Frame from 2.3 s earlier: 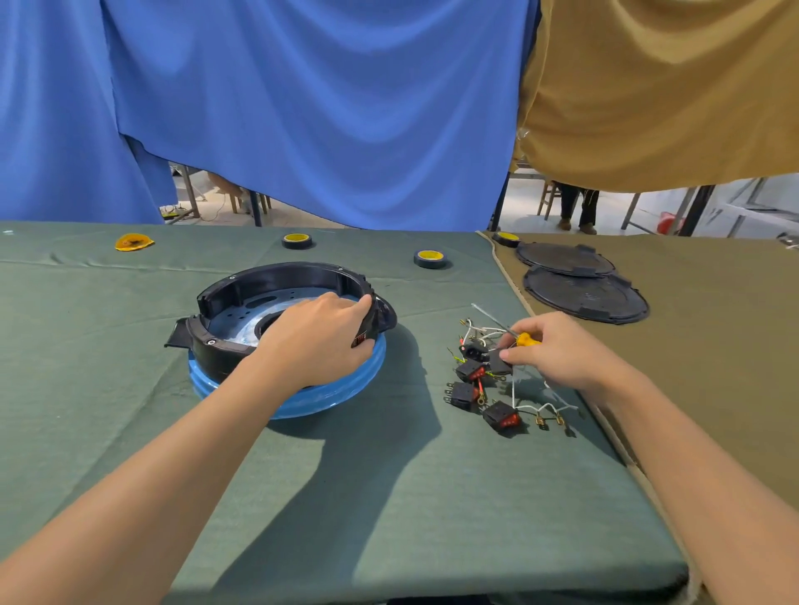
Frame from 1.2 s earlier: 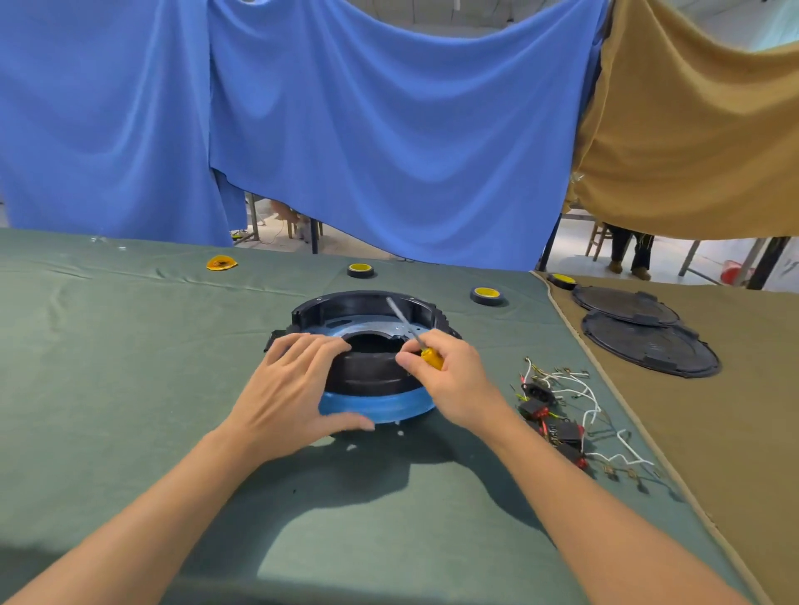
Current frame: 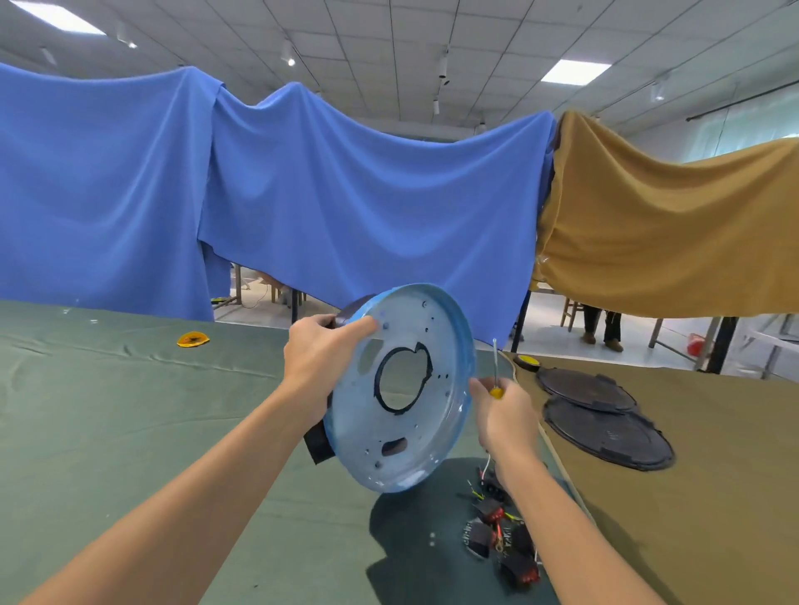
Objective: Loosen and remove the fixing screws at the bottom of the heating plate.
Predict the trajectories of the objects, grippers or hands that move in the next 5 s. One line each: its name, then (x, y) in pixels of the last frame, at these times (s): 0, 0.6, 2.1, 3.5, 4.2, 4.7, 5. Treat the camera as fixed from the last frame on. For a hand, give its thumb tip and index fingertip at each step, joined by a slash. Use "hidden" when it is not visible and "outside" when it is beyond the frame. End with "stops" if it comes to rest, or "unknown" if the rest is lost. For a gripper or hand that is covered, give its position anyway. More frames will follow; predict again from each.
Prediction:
round blue heating plate with black base: (397, 384) (371, 404) (348, 436) stops
yellow-handled screwdriver: (496, 382) (469, 389) (427, 391) (444, 393) (431, 397) stops
left hand: (380, 326)/(362, 335) (312, 357)/(316, 371) (422, 460)/(402, 461) (428, 459)/(399, 466) (425, 462)/(399, 466) (421, 465)/(406, 461) (419, 466)/(395, 468)
right hand: (473, 372)/(475, 381) (454, 404)/(447, 396) (423, 405)/(422, 410) (432, 378)/(434, 361) (421, 374)/(445, 368) (414, 376)/(452, 389) (431, 393)/(439, 388)

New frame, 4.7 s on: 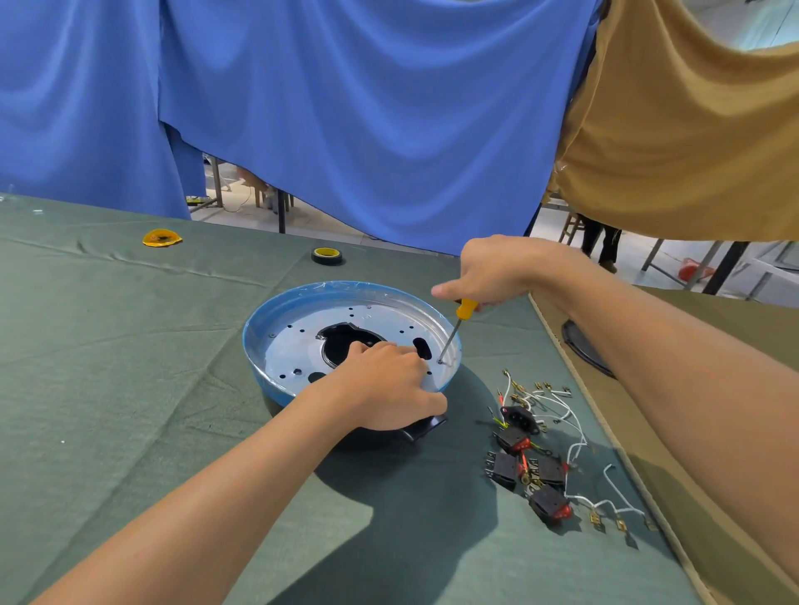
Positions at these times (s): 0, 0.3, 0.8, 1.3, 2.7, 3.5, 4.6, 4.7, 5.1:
left hand: (442, 393)/(418, 384) (439, 394)/(406, 393) (438, 391)/(406, 389) (408, 409)/(400, 408) (427, 374)/(406, 400) stops
right hand: (434, 290)/(480, 307) (454, 310)/(464, 305) (443, 301)/(464, 304) (437, 303)/(446, 291) (434, 282)/(467, 285) (439, 288)/(449, 287) (438, 295)/(447, 293) (430, 293)/(460, 295) (429, 292)/(463, 292)

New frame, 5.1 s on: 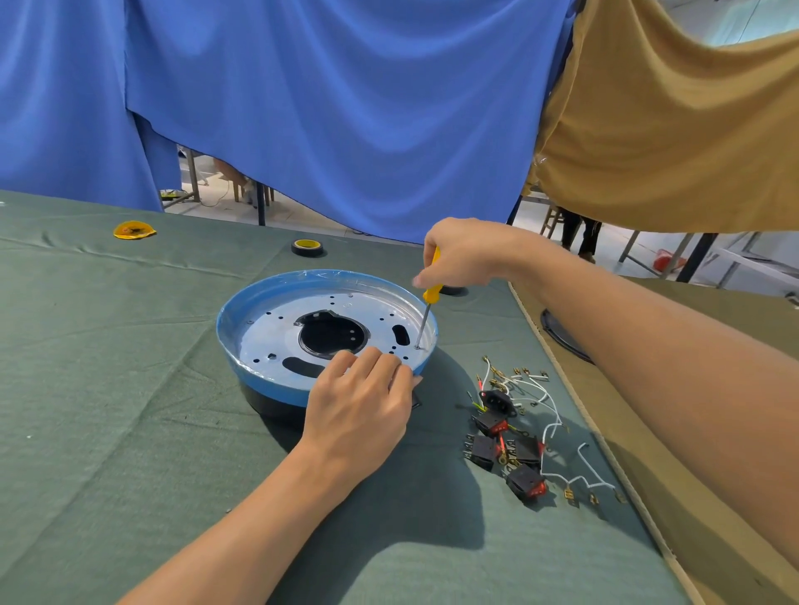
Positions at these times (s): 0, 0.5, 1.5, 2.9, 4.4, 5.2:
right hand: (409, 279)/(443, 279) (402, 269)/(452, 286) (403, 264)/(450, 271) (403, 260)/(448, 266) (423, 276)/(438, 276) (427, 278)/(439, 271)

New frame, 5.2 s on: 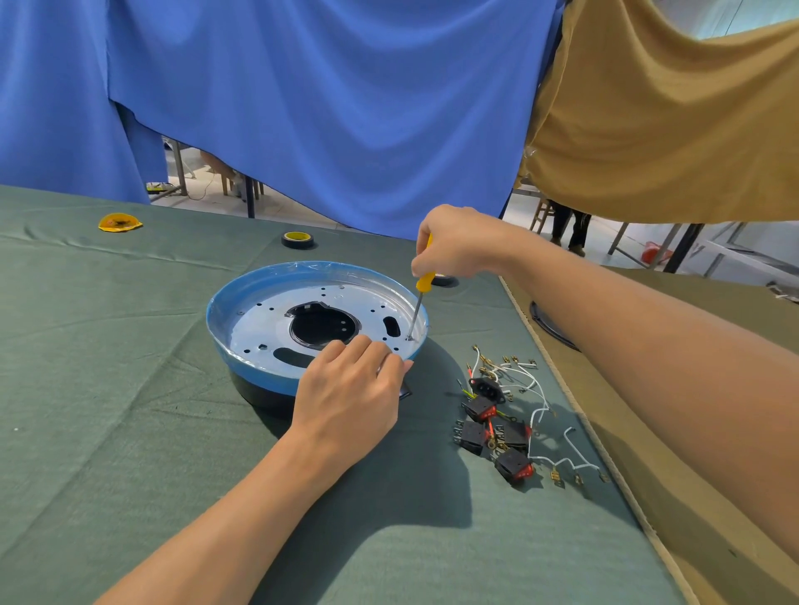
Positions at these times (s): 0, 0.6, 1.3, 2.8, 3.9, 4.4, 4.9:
left hand: (399, 349)/(377, 375) (400, 349)/(378, 375) (400, 350)/(376, 375) (400, 353)/(376, 374) (426, 355)/(392, 348) (418, 349)/(395, 353) (387, 323)/(398, 324)
right hand: (417, 268)/(429, 261) (395, 262)/(448, 276) (412, 266)/(447, 275) (396, 258)/(437, 267) (395, 258)/(442, 258) (411, 280)/(410, 271) (431, 275)/(418, 265)

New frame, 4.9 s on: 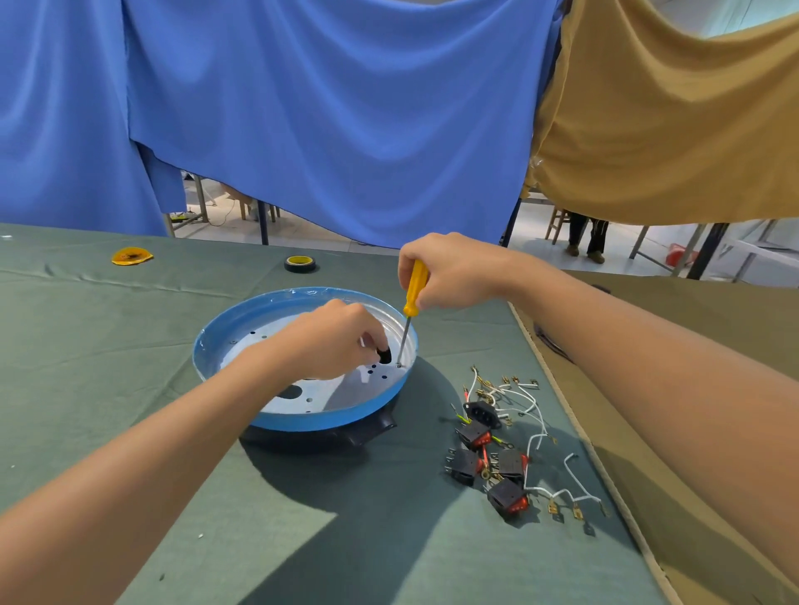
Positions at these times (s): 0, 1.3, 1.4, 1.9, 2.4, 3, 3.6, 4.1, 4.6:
yellow-handled screwdriver: (411, 311) (438, 297) (437, 290) (451, 273) (457, 279) (474, 322) (435, 395) (431, 399) (455, 351)
long metal screw: (398, 364) hidden hidden hidden (398, 364) hidden hidden (398, 359) (422, 315)
left hand: (377, 348)/(389, 349) (409, 349)/(393, 359) (408, 350)/(392, 357) (398, 343)/(382, 352) (398, 361)/(392, 361) (404, 352)/(403, 359) (398, 354)/(406, 355) (405, 336)/(396, 341) (402, 289)/(396, 295)
right hand: (418, 299)/(404, 289) (431, 297)/(417, 255) (432, 287)/(426, 242) (443, 251)/(465, 228) (450, 257)/(473, 235) (490, 291)/(491, 286) (412, 344)/(413, 337) (412, 340)/(412, 336) (407, 326)/(408, 314)

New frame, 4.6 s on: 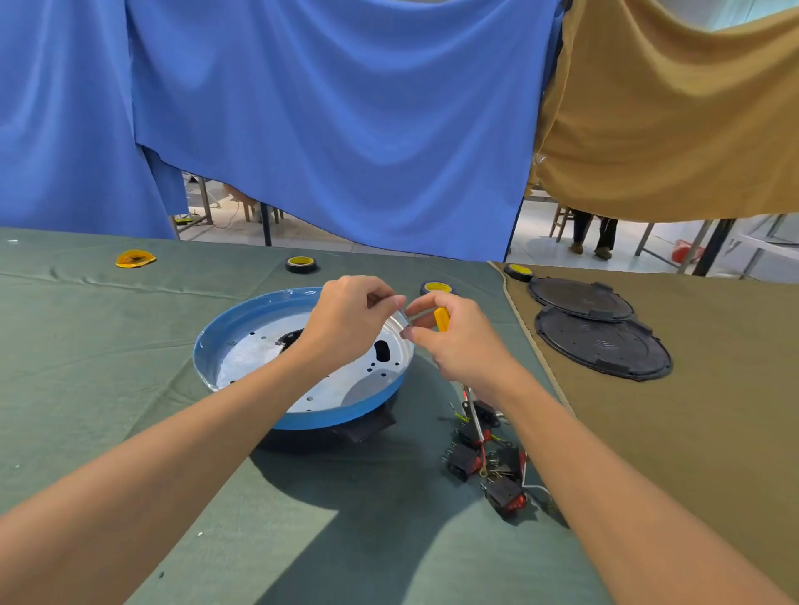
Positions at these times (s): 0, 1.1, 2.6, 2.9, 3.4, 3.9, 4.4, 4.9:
round blue heating plate with black base: (305, 359) (299, 353) (288, 358) (290, 358) (285, 374) (276, 378) (267, 392) (272, 379)
yellow-handled screwdriver: (452, 349) (444, 359) (445, 354) (446, 338) (406, 340) (404, 340) (401, 341) (443, 356)
long metal screw: (418, 314) (426, 389) stops
left hand: (399, 289)/(394, 294) (365, 422)/(374, 359) (340, 432)/(358, 377) (338, 434)/(359, 377) (270, 470)/(339, 397) (366, 444)/(349, 390) (386, 417)/(362, 412) (355, 426)/(323, 411)
right hand: (404, 325)/(405, 313) (427, 370)/(424, 365) (425, 374)/(428, 373) (420, 339)/(425, 348) (393, 368)/(398, 360) (400, 365)/(401, 361) (397, 363)/(399, 367) (394, 324)/(399, 341)

